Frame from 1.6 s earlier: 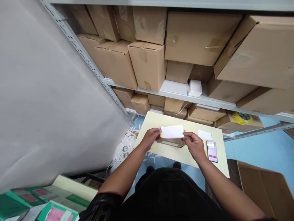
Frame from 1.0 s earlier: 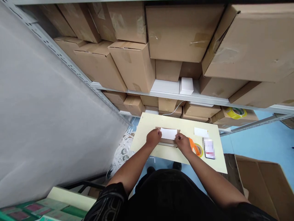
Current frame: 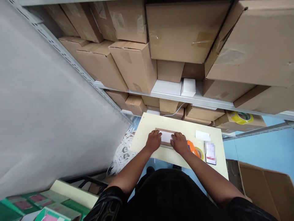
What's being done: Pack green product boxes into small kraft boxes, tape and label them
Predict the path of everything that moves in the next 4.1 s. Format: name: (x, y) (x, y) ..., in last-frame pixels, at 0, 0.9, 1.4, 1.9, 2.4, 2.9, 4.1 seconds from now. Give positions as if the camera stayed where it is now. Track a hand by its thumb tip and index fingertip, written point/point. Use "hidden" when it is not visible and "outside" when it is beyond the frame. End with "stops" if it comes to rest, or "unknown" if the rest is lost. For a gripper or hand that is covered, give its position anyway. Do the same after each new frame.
small kraft box: (166, 139) (167, 138) (167, 138) (167, 130) (174, 127) (218, 141) outside
white shipping label: (166, 137) (167, 137) (167, 137) (167, 128) (175, 126) (223, 141) outside
left hand: (160, 138)/(163, 135) (153, 136)/(155, 134) (154, 137)/(156, 134) (152, 129)/(154, 126) (159, 124)/(161, 119) (203, 133)/(203, 127) outside
right hand: (172, 140)/(171, 138) (179, 149)/(178, 141) (176, 148)/(177, 140) (177, 142)/(178, 133) unknown

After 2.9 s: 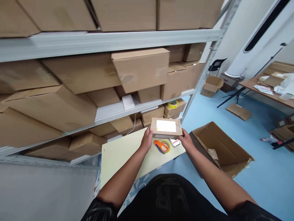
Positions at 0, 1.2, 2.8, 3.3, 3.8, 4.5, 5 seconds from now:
small kraft box: (166, 128) (219, 126) hidden hidden hidden hidden hidden
white shipping label: (166, 126) (219, 125) hidden hidden hidden hidden hidden
left hand: (151, 129)/(152, 125) (217, 113)/(217, 116) outside outside outside unknown
right hand: (179, 137)/(178, 128) (236, 142)/(238, 142) (154, 175)/(152, 171) (113, 206)/(113, 201) outside outside outside

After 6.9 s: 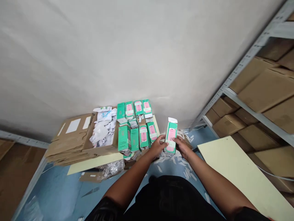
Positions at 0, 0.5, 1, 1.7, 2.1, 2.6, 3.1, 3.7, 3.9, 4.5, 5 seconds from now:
green product box: (171, 136) (232, 157) (274, 177) (255, 166) (254, 168) (260, 166) (257, 165) (255, 164) (254, 163) (265, 163) hidden
white tumbler with strap: hidden hidden hidden hidden hidden (262, 165) (257, 165) (257, 164) (259, 164) outside (286, 159)
left hand: (169, 143)/(167, 137) (233, 168)/(226, 154) (276, 194)/(265, 176) (246, 163)/(254, 159) (257, 167)/(258, 161) (255, 157)/(259, 159) (249, 161)/(266, 161) (250, 168)/(265, 165) (252, 167)/(265, 164) (267, 165)/(272, 155) outside
right hand: (172, 138)/(172, 137) (234, 160)/(230, 159) (274, 180)/(274, 182) (253, 169)/(264, 171) (246, 166)/(252, 172) (269, 173)/(264, 173) (266, 175)/(268, 173) (252, 165)/(258, 167) (255, 163)/(263, 167) outside (280, 163)/(276, 160)

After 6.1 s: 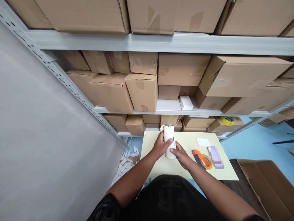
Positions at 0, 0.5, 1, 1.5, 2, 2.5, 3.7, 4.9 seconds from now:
white tumbler with strap: (170, 142) (172, 142) (182, 144) (198, 142) (197, 140) (190, 140) (194, 138) (186, 136)
left hand: (172, 139)/(169, 133) (171, 137)/(172, 133) (181, 140)/(179, 133) (203, 146)/(193, 137) (202, 144)/(193, 137) (193, 144)/(188, 138) (172, 135)/(165, 130) (175, 145)/(175, 142)
right hand: (170, 149)/(169, 143) (174, 149)/(171, 147) (192, 139)/(186, 138) (199, 133)/(195, 128) (198, 131)/(193, 126) (192, 133)/(188, 130) (195, 134)/(196, 129) (186, 132)/(188, 125)

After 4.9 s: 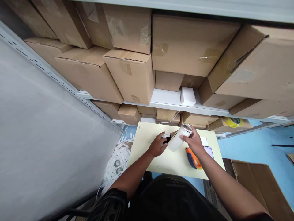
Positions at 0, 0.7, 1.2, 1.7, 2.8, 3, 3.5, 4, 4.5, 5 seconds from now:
green product box: (167, 139) (169, 147) (169, 145) (167, 143) (174, 139) (174, 138) (177, 142) (164, 145) (165, 146) (167, 146)
white tumbler with strap: (179, 138) (179, 138) (182, 139) (181, 137) (221, 138) (218, 135) (190, 135) (169, 143) (165, 145) (167, 145)
left hand: (166, 144)/(168, 141) (165, 144)/(167, 141) (166, 141)/(168, 142) (168, 146)/(169, 138) (191, 139)/(188, 138) (190, 141)/(189, 136) (180, 149)/(179, 133) (167, 152)/(166, 136) stops
right hand: (181, 135)/(185, 126) (179, 136)/(185, 125) (182, 138)/(188, 128) (182, 138)/(187, 127) (223, 138)/(231, 133) (220, 136)/(227, 130) (192, 136)/(197, 126) (169, 149)/(169, 137) (167, 151)/(166, 139) (179, 156)/(179, 158)

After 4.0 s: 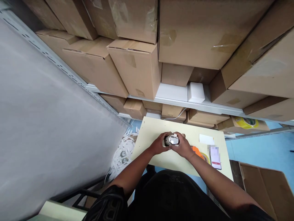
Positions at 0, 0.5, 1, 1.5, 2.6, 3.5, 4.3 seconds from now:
green product box: (167, 142) (169, 143) (171, 142) (172, 141) (168, 141) (171, 139) (155, 128)
left hand: (170, 149)/(169, 133) (170, 149)/(169, 133) (169, 149)/(170, 135) (169, 147)/(171, 140) (169, 148)/(168, 136) (167, 145)/(167, 140) (152, 135)/(153, 128)
right hand: (171, 146)/(173, 134) (170, 147)/(170, 136) (182, 154)/(182, 155) (177, 143)/(178, 144) (167, 141)/(169, 140) (176, 147)/(177, 140) (157, 137)/(157, 131)

